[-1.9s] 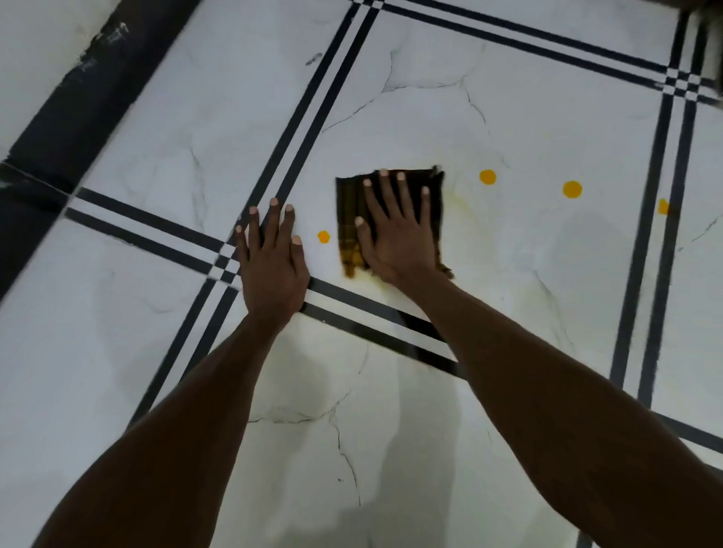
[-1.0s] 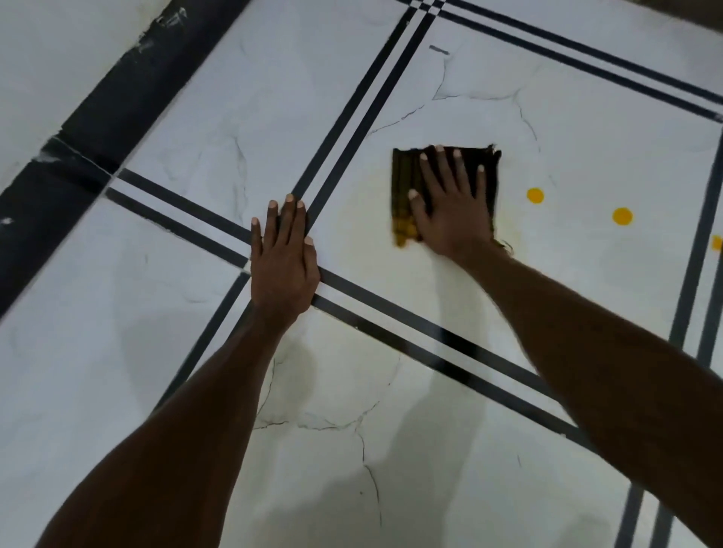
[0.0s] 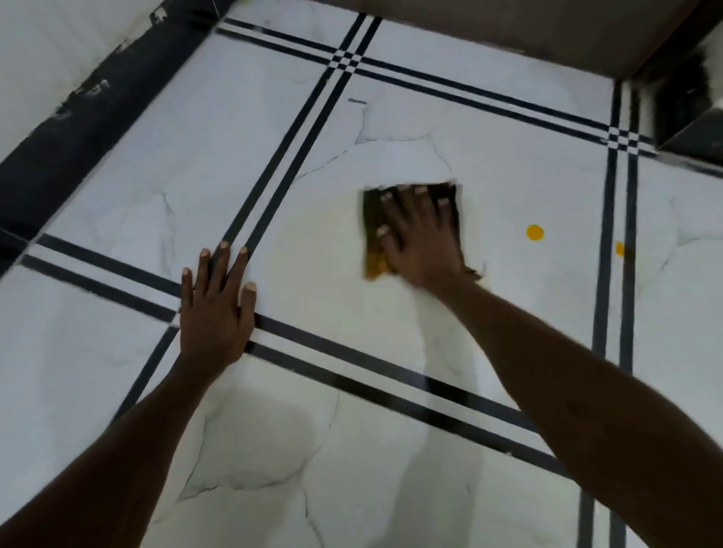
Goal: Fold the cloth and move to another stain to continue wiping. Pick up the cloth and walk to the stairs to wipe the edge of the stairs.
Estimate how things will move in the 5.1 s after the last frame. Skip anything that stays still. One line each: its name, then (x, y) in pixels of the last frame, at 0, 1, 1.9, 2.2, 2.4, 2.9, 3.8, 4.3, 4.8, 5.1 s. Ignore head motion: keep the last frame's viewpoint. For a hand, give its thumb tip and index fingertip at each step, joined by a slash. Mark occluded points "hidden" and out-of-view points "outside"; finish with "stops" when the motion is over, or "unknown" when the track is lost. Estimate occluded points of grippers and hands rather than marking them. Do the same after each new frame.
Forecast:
dark green and yellow plaid cloth: (412, 229) (513, 244) (558, 215) (442, 283) (510, 253) (416, 352) (433, 282) (435, 288) (429, 292) (454, 244)
left hand: (246, 287)/(238, 252) (354, 261)/(353, 225) (415, 257)/(424, 225) (339, 248)/(334, 221) (307, 252)/(301, 221) (300, 255)/(298, 224) (388, 275)/(368, 265) (394, 257)/(386, 244) (401, 252)/(391, 237) (443, 194)/(427, 217)
right hand: (384, 228)/(390, 195) (491, 240)/(496, 210) (531, 205)/(544, 184) (418, 291)/(408, 255) (484, 254)/(478, 219) (391, 370)/(377, 326) (422, 283)/(416, 255) (464, 277)/(469, 266) (445, 274)/(443, 264) (451, 225)/(438, 214)

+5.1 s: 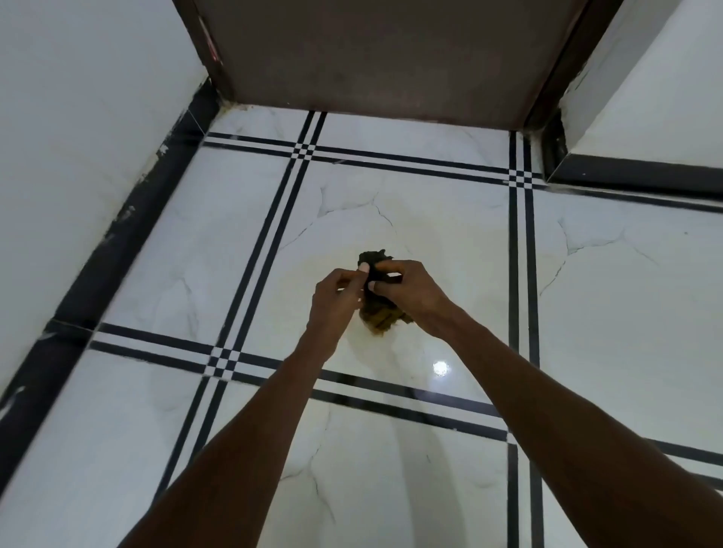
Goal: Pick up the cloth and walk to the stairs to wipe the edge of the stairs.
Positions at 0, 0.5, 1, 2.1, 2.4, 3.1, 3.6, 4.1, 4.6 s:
dark green and yellow plaid cloth: (380, 294) (336, 174) hidden hidden hidden hidden hidden hidden hidden
left hand: (365, 265)/(362, 277) (287, 92)/(299, 114) unknown
right hand: (374, 283)/(367, 276) (393, 166)/(389, 166) unknown

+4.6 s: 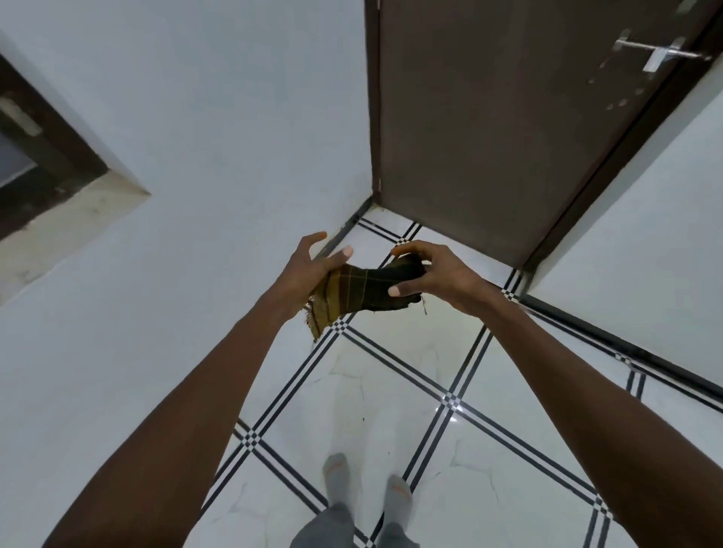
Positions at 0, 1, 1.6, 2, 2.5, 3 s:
dark green and yellow plaid cloth: (361, 290) (14, 521) outside hidden hidden hidden
left hand: (352, 250)/(333, 238) outside unknown
right hand: (393, 296)/(393, 255) (19, 493)/(37, 472) unknown

